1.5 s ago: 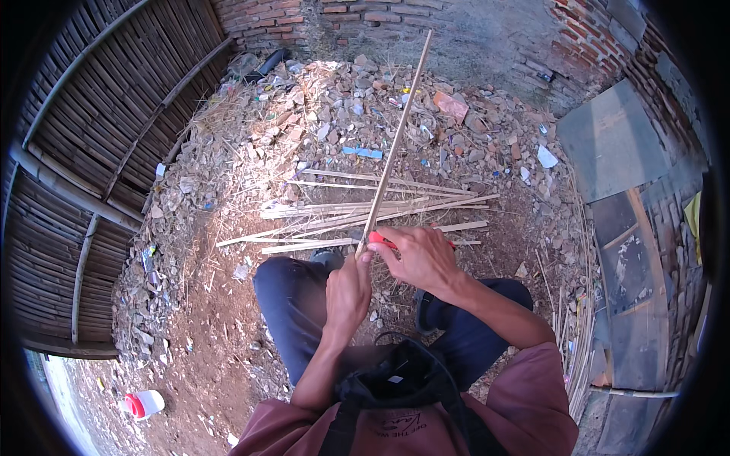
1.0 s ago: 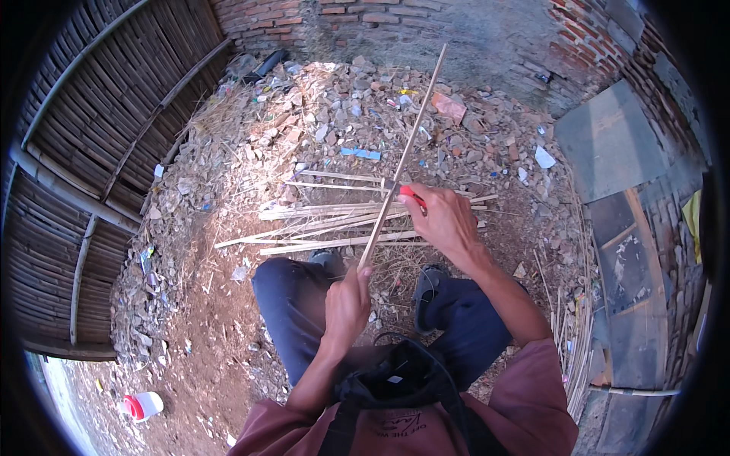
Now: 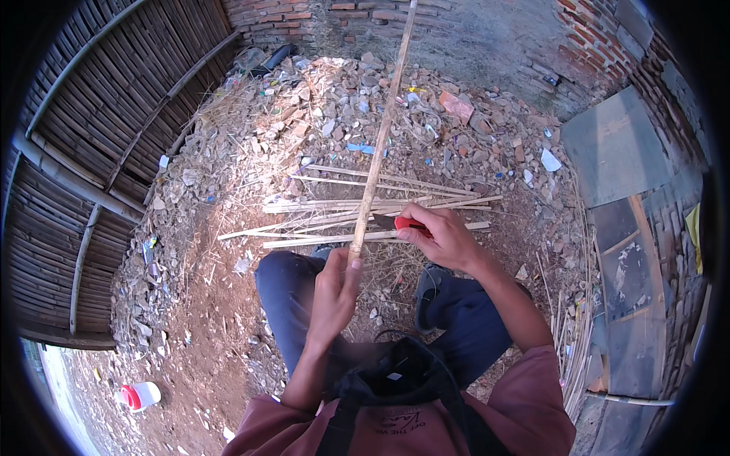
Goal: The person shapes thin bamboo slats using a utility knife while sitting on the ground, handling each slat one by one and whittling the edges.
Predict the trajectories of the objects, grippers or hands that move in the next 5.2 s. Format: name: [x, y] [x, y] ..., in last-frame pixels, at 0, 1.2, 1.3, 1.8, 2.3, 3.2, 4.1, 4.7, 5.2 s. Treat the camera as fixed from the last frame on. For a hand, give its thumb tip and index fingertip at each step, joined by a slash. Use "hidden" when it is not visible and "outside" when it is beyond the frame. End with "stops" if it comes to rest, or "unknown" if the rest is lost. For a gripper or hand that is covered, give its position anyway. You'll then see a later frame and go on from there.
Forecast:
long thin bamboo slat: [379, 154] [383, 145] [383, 145] [383, 148] [382, 147] [388, 147] [415, 169] [397, 147] [392, 149]
red utility knife: [406, 223] [382, 248] [382, 246] [386, 239] [385, 241] [384, 234] [436, 165] [409, 216] [388, 242]
left hand: [356, 261]/[357, 262] [376, 256]/[368, 250] [375, 254]/[368, 249] [377, 250]/[370, 256] [374, 251]/[368, 251] [378, 241]/[369, 266] [379, 273]/[367, 285] [373, 253]/[362, 263] [383, 258]/[377, 248]
right hand: [397, 235]/[402, 224] [375, 259]/[376, 244] [376, 256]/[378, 243] [379, 250]/[381, 233] [380, 249]/[381, 237] [379, 244]/[384, 231] [430, 165]/[431, 162] [400, 222]/[404, 210] [382, 253]/[381, 236]

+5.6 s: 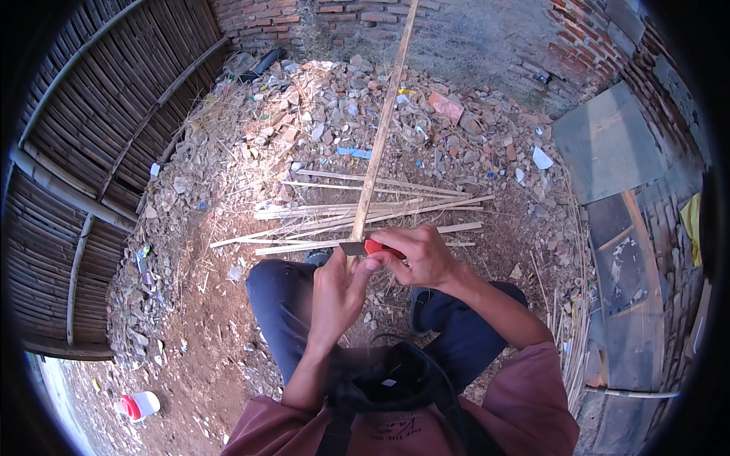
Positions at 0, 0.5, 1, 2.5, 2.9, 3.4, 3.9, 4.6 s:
long thin bamboo slat: [378, 152] [379, 147] [377, 137] [397, 174] [393, 157] [392, 159] [405, 184] [393, 199]
red utility knife: [378, 247] [376, 245] [381, 234] [379, 240] [379, 233] [382, 230] [438, 155] [459, 133]
left hand: [373, 259]/[365, 253] [374, 254]/[365, 261] [368, 256]/[360, 260] [368, 249]/[358, 259] [370, 251]/[356, 258] [367, 254]/[354, 261] [361, 287]/[349, 295] [337, 294]/[334, 301]
right hand: [374, 255]/[372, 241] [370, 255]/[370, 238] [376, 247]/[375, 226] [376, 246]/[380, 238] [376, 245]/[382, 236] [377, 236]/[381, 228] [431, 158]/[434, 155] [453, 137]/[452, 132]

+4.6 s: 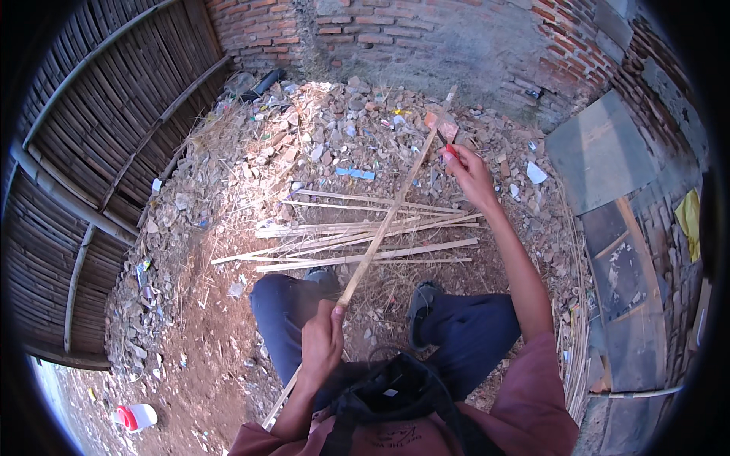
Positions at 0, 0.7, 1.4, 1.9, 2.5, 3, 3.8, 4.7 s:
long thin bamboo slat: [390, 217] [371, 176] [370, 179] [362, 181] [353, 178] [367, 188] [386, 203] [362, 206]
red utility knife: [451, 152] [378, 276] [374, 279] [374, 267] [371, 257] [370, 253] [412, 181] [439, 182]
left hand: [338, 307]/[335, 314] [364, 296]/[356, 288] [368, 289]/[355, 288] [366, 279]/[355, 291] [347, 281]/[337, 287] unknown
right hand: [445, 157]/[444, 152] [370, 289]/[375, 272] [368, 288]/[370, 276] [370, 278]/[373, 266] [363, 270]/[369, 258] [363, 265]/[367, 252] [406, 181]/[411, 173] [420, 177]/[408, 172]

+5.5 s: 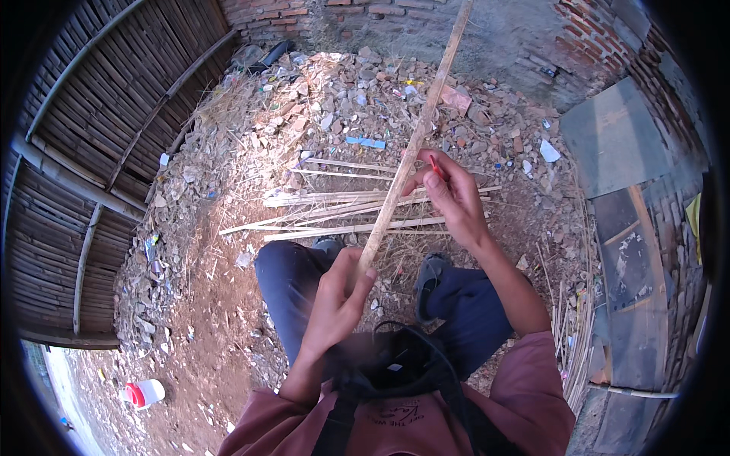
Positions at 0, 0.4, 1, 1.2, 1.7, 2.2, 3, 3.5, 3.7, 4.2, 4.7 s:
long thin bamboo slat: [406, 165] [376, 159] [376, 158] [371, 159] stops
red utility knife: [435, 166] [384, 239] [377, 249] [377, 250] [373, 258] [371, 259] [371, 259] [372, 255] [371, 260] [374, 255] [371, 263]
left hand: [378, 277]/[370, 261] [387, 271]/[363, 239] [385, 268]/[357, 239] [382, 268]/[350, 231] stops
right hand: [415, 180]/[409, 168] [375, 252]/[383, 233] [371, 262]/[374, 242] [370, 263]/[374, 244] [368, 271]/[370, 249] [367, 270]/[370, 250] [368, 270]/[369, 250] [369, 266]/[372, 248] [369, 271]/[369, 251] [371, 264]/[373, 249] [370, 272]/[371, 256]

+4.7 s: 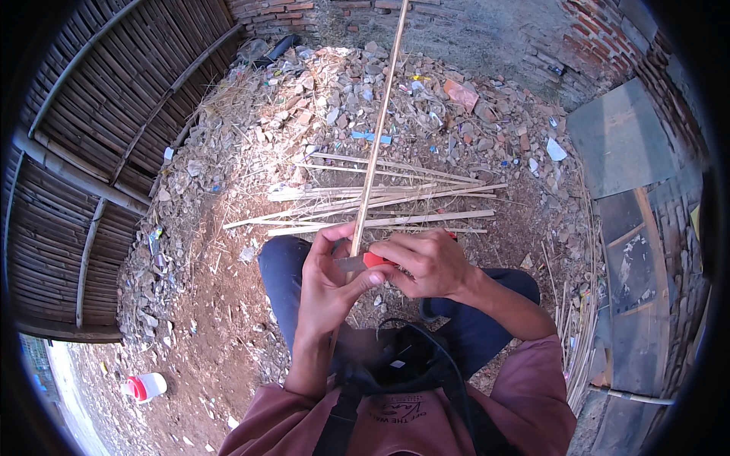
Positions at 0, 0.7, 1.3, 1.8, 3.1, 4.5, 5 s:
long thin bamboo slat: [373, 160] [372, 161] [374, 161] [391, 158] stops
red utility knife: [375, 260] [378, 255] [383, 243] [383, 239] [388, 228] [408, 219] [383, 243]
left hand: [386, 273]/[357, 227] [385, 267]/[357, 228] [375, 261]/[355, 227] [373, 262]/[375, 248] [374, 250]/[363, 235] [364, 258]/[361, 228] [362, 253]/[367, 233]
right hand: [374, 269]/[376, 253] [376, 263]/[380, 250] [377, 253]/[387, 240] [378, 249]/[387, 237] [382, 236]/[393, 220] [392, 224]/[398, 199] [370, 260]/[381, 241]

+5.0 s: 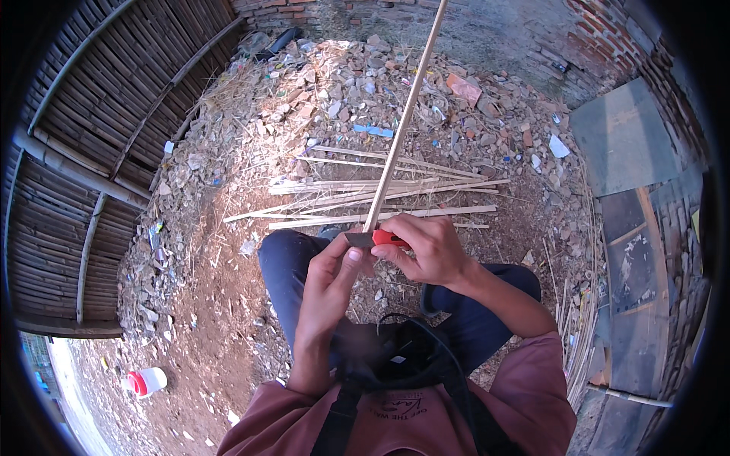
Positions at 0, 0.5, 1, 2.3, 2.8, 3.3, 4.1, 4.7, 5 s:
red utility knife: [386, 238] [385, 237] [382, 239] [389, 224] [402, 202] [407, 199] [385, 227] [388, 215] [387, 205]
left hand: [364, 248]/[370, 228] [369, 255]/[372, 236] [378, 255]/[377, 241] [376, 241]/[362, 237] [365, 239]/[361, 236] [359, 243]/[364, 241] [361, 248]/[360, 243] [358, 249]/[356, 248] [350, 251]/[350, 252]
right hand: [372, 255]/[384, 236] [374, 251]/[385, 237] [376, 250]/[386, 237] [380, 232]/[395, 224] [393, 210]/[403, 203] [401, 207]/[408, 194] [376, 237]/[389, 225] [380, 226]/[390, 215] [379, 214]/[387, 205]

